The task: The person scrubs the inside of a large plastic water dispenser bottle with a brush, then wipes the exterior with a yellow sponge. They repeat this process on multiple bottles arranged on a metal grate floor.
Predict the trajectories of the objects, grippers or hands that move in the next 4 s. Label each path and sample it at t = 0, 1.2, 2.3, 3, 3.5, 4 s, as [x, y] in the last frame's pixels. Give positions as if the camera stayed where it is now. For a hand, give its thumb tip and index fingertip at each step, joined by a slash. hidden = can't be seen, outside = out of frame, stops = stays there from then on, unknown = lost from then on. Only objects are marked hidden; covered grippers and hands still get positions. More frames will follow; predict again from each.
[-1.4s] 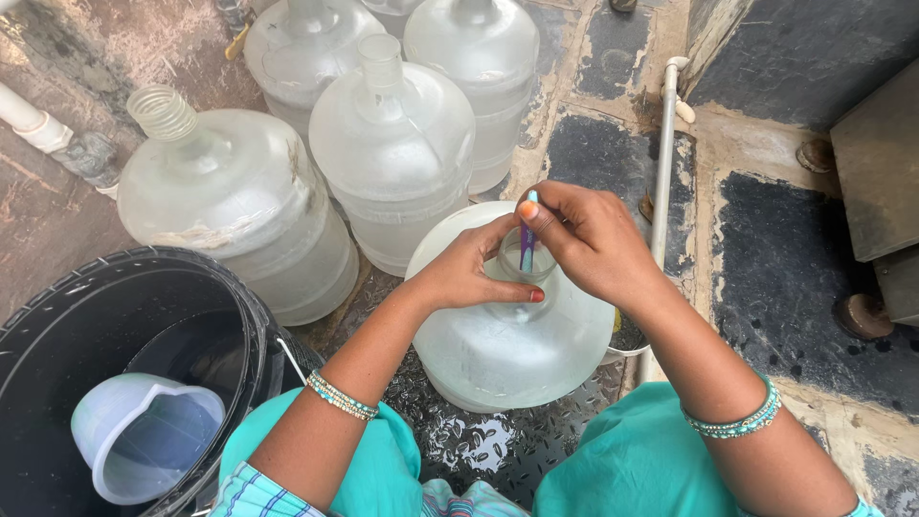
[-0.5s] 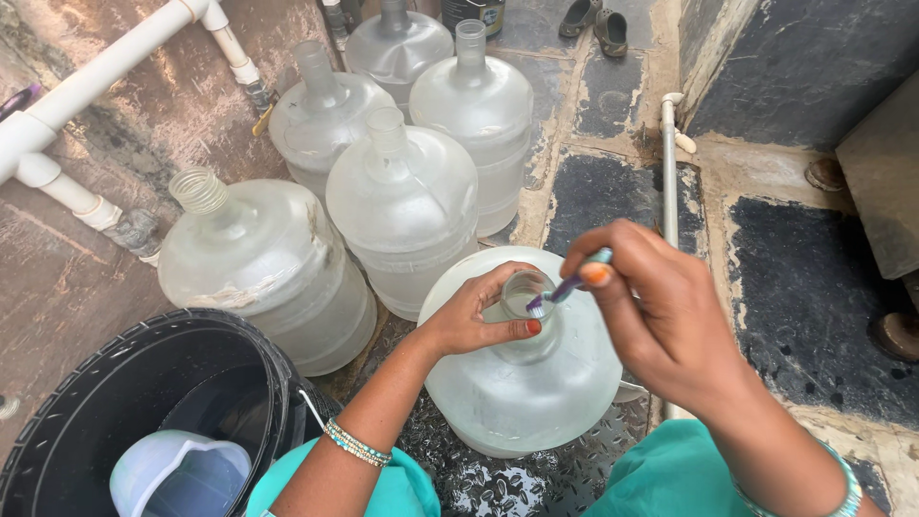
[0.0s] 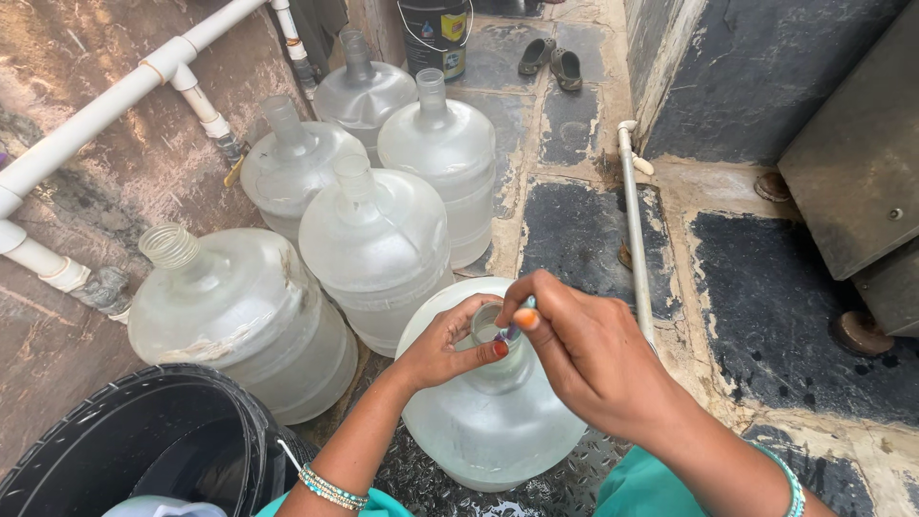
purple and teal toothbrush: [514, 325] [523, 315] [516, 298] [525, 297] [526, 302] [515, 299]
left hand: [504, 353]/[510, 309] [497, 350]/[502, 302] [486, 339]/[503, 304] [488, 337]/[505, 301] [486, 336]/[506, 306] [514, 349]/[487, 304]
right hand: [517, 313]/[515, 316] [531, 296]/[530, 301] [534, 272]/[525, 281] [544, 272]/[535, 284] [541, 277]/[536, 285] [530, 264]/[517, 278]

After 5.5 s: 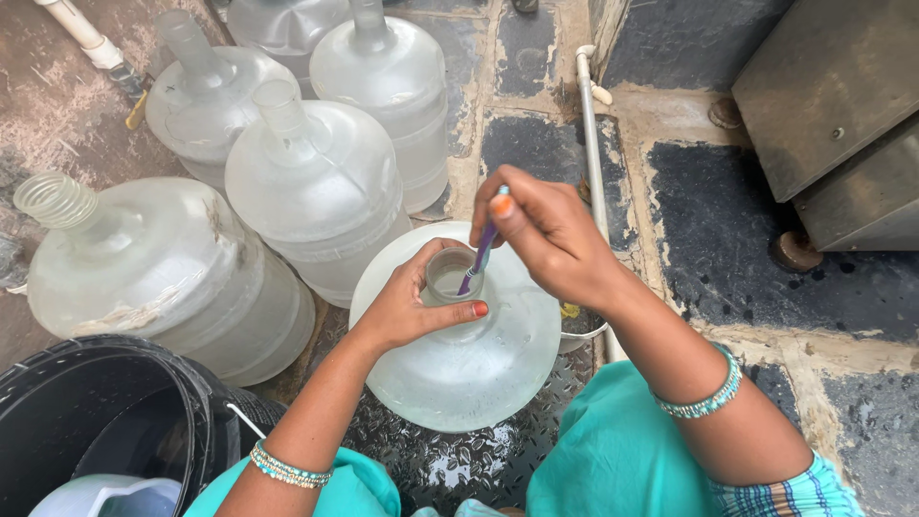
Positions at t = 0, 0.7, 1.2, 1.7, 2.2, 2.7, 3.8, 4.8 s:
purple and teal toothbrush: [484, 246] [470, 256] [494, 236] [487, 244] [470, 255] [474, 262] [500, 250] [500, 278]
left hand: [484, 314]/[472, 263] [483, 300]/[466, 252] [480, 317]/[483, 259] [478, 318]/[479, 262] [478, 315]/[479, 258] [480, 315]/[482, 257] [509, 311]/[472, 236] [493, 340]/[493, 275]
right hand: [491, 199]/[484, 225] [469, 223]/[468, 237] [513, 200]/[495, 215] [503, 204]/[493, 218] [469, 214]/[472, 228] [468, 232]/[473, 242] [495, 216]/[491, 226] [479, 296]/[483, 282]

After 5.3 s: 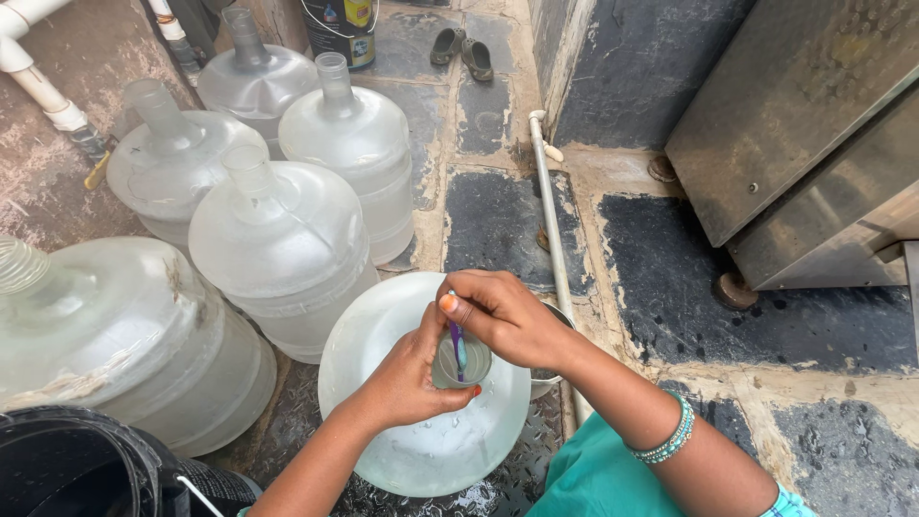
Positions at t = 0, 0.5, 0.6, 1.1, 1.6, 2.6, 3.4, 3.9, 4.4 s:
purple and teal toothbrush: [457, 337] [492, 293] [501, 289] [461, 322] [473, 332] [475, 345] [466, 313] [488, 320] [487, 321]
left hand: [474, 393]/[457, 295] [478, 369]/[446, 310] [482, 368]/[447, 312] [482, 364]/[452, 308] [484, 367]/[456, 308] [495, 383]/[468, 331] [482, 375]/[453, 314] [475, 381]/[460, 320] [475, 379]/[463, 319]
right hand: [440, 303]/[445, 319] [525, 239]/[505, 256] [540, 229]/[518, 248] [468, 286]/[459, 298] [470, 302]/[469, 312] [464, 306]/[470, 323] [480, 274]/[467, 285] [541, 266]/[522, 287] [499, 274]/[489, 300]

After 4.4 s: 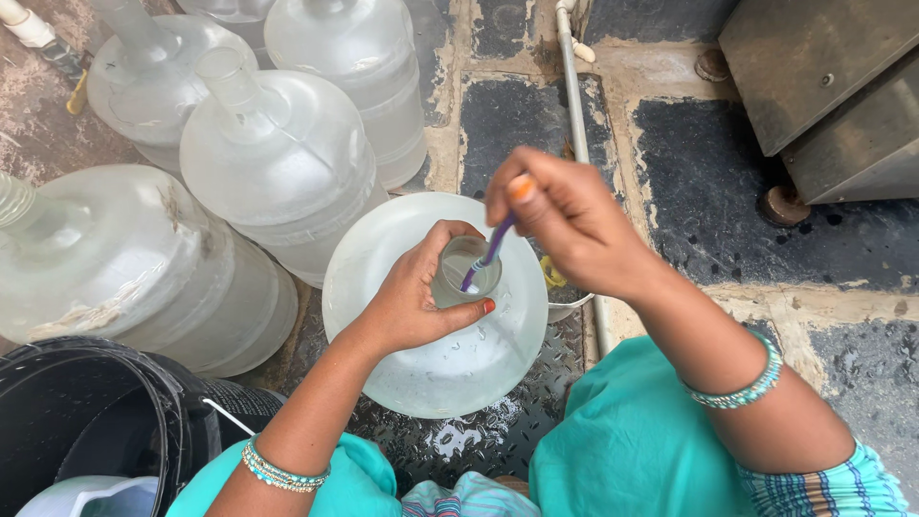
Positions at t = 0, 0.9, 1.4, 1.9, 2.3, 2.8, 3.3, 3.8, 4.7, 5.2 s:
purple and teal toothbrush: [494, 243] [582, 199] [558, 248] [572, 216] [576, 285] stops
yellow sponge: [551, 271] [551, 271] [551, 271] [551, 271] [549, 252] [546, 228] [491, 223] [477, 239] [476, 277] [485, 266]
large translucent plastic water bottle: [435, 306] [439, 298] [419, 296] [423, 270] [429, 265] [407, 285] [409, 308] [409, 301] stops
left hand: [490, 308]/[476, 243] [487, 305]/[476, 244] [481, 292]/[457, 228] [470, 276]/[450, 218] [464, 274]/[444, 220] [446, 273]/[423, 218] [471, 283]/[448, 225] [453, 278]/[438, 227] [441, 280]/[430, 228] [440, 278]/[426, 231]
right hand: [515, 187]/[504, 220] [707, 122]/[655, 151] [598, 219]/[601, 226] [564, 263]/[566, 258] [556, 278]/[559, 277] [551, 227]/[552, 228] [505, 219]/[501, 225] [490, 219]/[482, 245] [475, 274]/[457, 255] [494, 269]/[495, 236]

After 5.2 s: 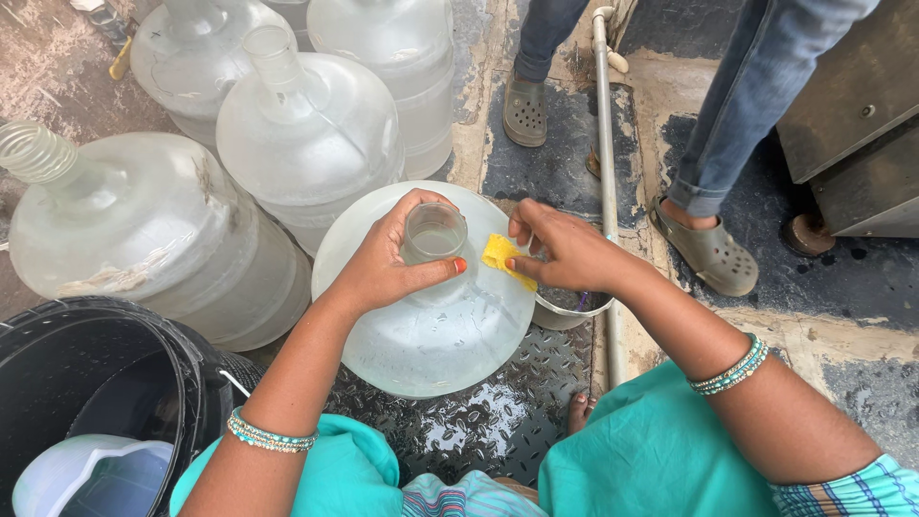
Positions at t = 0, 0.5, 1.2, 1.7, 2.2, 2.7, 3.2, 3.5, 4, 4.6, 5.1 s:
yellow sponge: [507, 260] [434, 329] [443, 272] [445, 225] [474, 204] [458, 243] [454, 215] [486, 211] [469, 209] [446, 222] [447, 223]
large translucent plastic water bottle: [424, 290] [413, 290] [408, 288] [404, 304] [408, 316] [403, 325] [397, 322] [399, 323] [399, 324] [387, 323] [390, 322]
left hand: [462, 269]/[451, 220] [444, 248]/[424, 200] [433, 234]/[408, 194] [418, 228]/[397, 223] [415, 232]/[406, 231] [422, 238]/[413, 232] [437, 253]/[420, 239] [433, 252]/[413, 242] [422, 249]/[403, 244] [417, 243]/[398, 236] [420, 245]/[401, 235]
right hand: [513, 265]/[516, 233] [444, 414]/[420, 353] [452, 363]/[436, 276] [446, 302]/[445, 224] [489, 218]/[482, 193] [445, 349]/[440, 255] [470, 245]/[467, 204] [506, 213]/[501, 211] [485, 214]/[480, 204] [422, 291]/[424, 231] [425, 289]/[425, 233]

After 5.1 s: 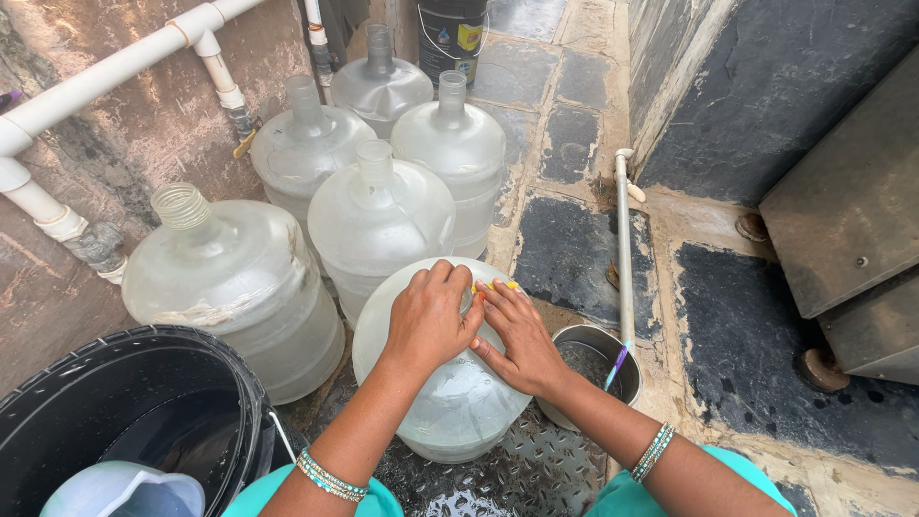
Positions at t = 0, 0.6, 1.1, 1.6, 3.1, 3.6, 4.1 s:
yellow sponge: [497, 287] [506, 296] [514, 313] [509, 308] [484, 343] [507, 312] [515, 304]
right hand: [472, 340]/[475, 295] [489, 346]/[489, 304] [491, 356]/[488, 314] [567, 257]/[581, 297] [458, 432]/[461, 350] [501, 372]/[495, 312] [501, 356]/[504, 303]

